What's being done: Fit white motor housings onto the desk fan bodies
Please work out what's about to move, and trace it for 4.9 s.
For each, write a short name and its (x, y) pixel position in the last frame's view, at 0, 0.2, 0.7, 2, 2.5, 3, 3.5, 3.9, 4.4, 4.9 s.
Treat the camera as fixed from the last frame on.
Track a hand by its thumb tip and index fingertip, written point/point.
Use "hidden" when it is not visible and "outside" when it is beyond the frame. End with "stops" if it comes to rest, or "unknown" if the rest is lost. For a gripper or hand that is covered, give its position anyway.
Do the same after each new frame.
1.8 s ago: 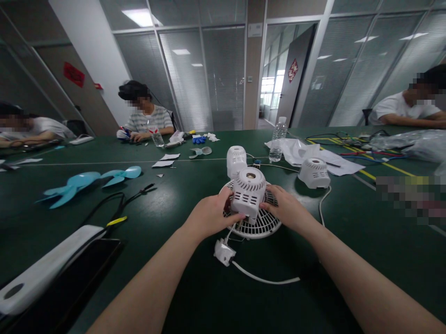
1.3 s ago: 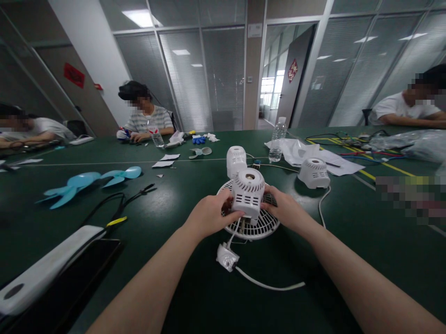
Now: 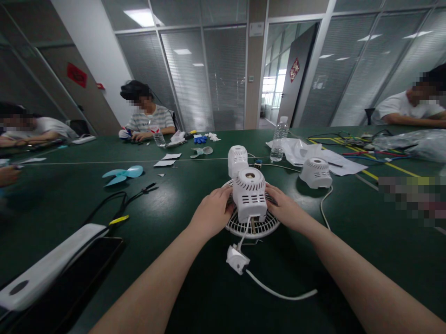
white fan body with grille, motor and cord: (251, 218) (251, 218) (250, 216) (250, 217) (248, 217) (246, 216) (241, 214) stops
left hand: (233, 202)/(235, 190) (234, 205)/(237, 193) (236, 205)/(233, 196) (237, 205)/(236, 198) (236, 207)/(229, 204) (235, 208)/(227, 204) (230, 206)/(225, 200) (235, 202)/(231, 198) stops
right hand: (262, 199)/(257, 188) (262, 199)/(257, 188) (271, 195)/(263, 186) (258, 203)/(264, 170) (258, 203)/(264, 171) (254, 208)/(263, 171) (253, 213)/(258, 180) (255, 212)/(260, 181) (256, 213)/(258, 182) (257, 213)/(259, 185)

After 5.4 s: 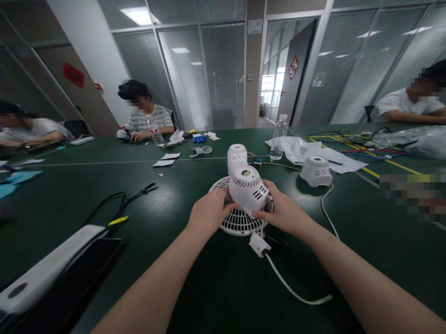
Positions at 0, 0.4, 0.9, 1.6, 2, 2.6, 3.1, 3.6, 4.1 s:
white vented motor housing: (249, 188) (249, 188) (249, 188) (249, 188) (249, 187) (249, 187) (249, 187) (247, 188) (266, 197)
left hand: (236, 203)/(231, 192) (233, 199)/(231, 193) (232, 199)/(230, 196) (232, 200)/(230, 192) (231, 198)/(232, 191) (232, 198)/(232, 191) (232, 198)/(232, 191) (230, 198)/(231, 190) (212, 192)/(216, 192)
right hand: (256, 213)/(258, 181) (256, 214)/(259, 179) (256, 214)/(259, 179) (255, 214)/(260, 179) (256, 213)/(262, 175) (255, 211)/(261, 176) (254, 212)/(261, 177) (250, 211)/(260, 181) (270, 224)/(280, 191)

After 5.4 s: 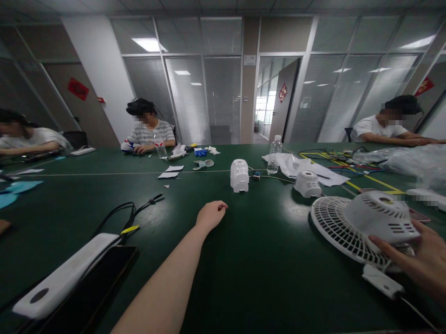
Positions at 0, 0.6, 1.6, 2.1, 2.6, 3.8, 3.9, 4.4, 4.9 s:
white fan body with grille, motor and cord: hidden (357, 230) (357, 230) (320, 230) (284, 231) (246, 225) stops
white vented motor housing: hidden (329, 172) (310, 179) stops
white vented motor housing: (239, 173) (239, 173) (239, 173) (239, 173) (239, 173) (238, 171) (238, 171) (244, 166) (250, 185)
left hand: (225, 208)/(228, 207) (225, 207)/(228, 207) (224, 207)/(228, 207) (224, 208)/(228, 207) (229, 202)/(230, 201) (226, 200)/(228, 195) stops

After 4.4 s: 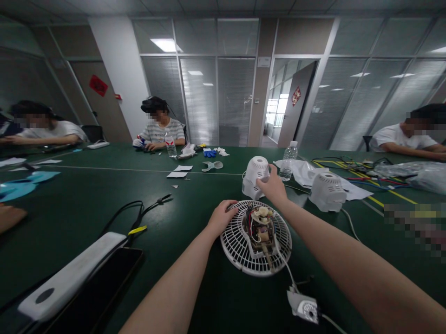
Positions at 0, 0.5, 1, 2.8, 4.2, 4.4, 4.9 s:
white fan body with grille, motor and cord: (256, 237) (255, 238) (263, 243) (263, 235) stops
white vented motor housing: (257, 173) (266, 197) (263, 218) (263, 211) stops
left hand: (236, 208)/(238, 202) (237, 207)/(238, 202) (253, 207)/(254, 195) (263, 239)/(255, 197) stops
right hand: (259, 179)/(270, 165) (273, 214)/(286, 184) (273, 233)/(279, 204) (269, 230)/(277, 195) (275, 249)/(285, 251) (290, 281)/(293, 279) (262, 266)/(264, 275)

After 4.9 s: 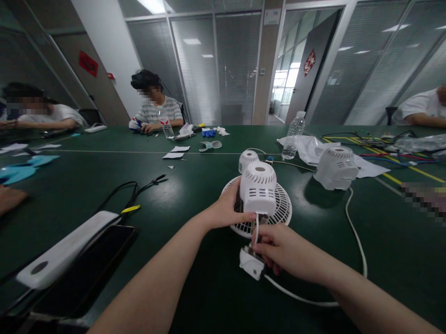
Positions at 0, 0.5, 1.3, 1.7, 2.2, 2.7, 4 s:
right hand: (253, 245)/(254, 254) (272, 206)/(277, 219) (261, 210)/(270, 176) (262, 209)/(272, 177) (263, 212)/(275, 177) (263, 211)/(271, 175) (264, 216)/(273, 175)

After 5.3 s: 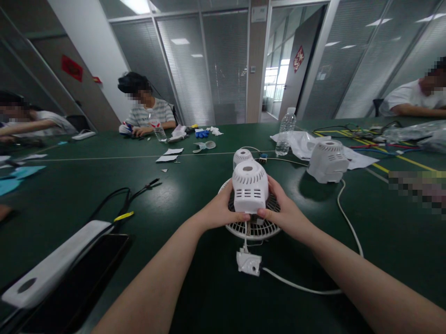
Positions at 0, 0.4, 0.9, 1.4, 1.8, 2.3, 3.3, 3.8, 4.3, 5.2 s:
left hand: (250, 218)/(244, 178) (248, 217)/(243, 178) (248, 214)/(240, 174) (246, 217)/(241, 177) (246, 219)/(241, 176) (246, 222)/(240, 177) (250, 225)/(244, 174) (247, 220)/(243, 175) (245, 221)/(243, 178) (241, 213)/(243, 180)
right hand: (255, 209)/(263, 172) (256, 209)/(264, 172) (256, 206)/(261, 176) (259, 211)/(265, 174) (258, 216)/(265, 171) (258, 220)/(264, 172) (255, 219)/(267, 171) stops

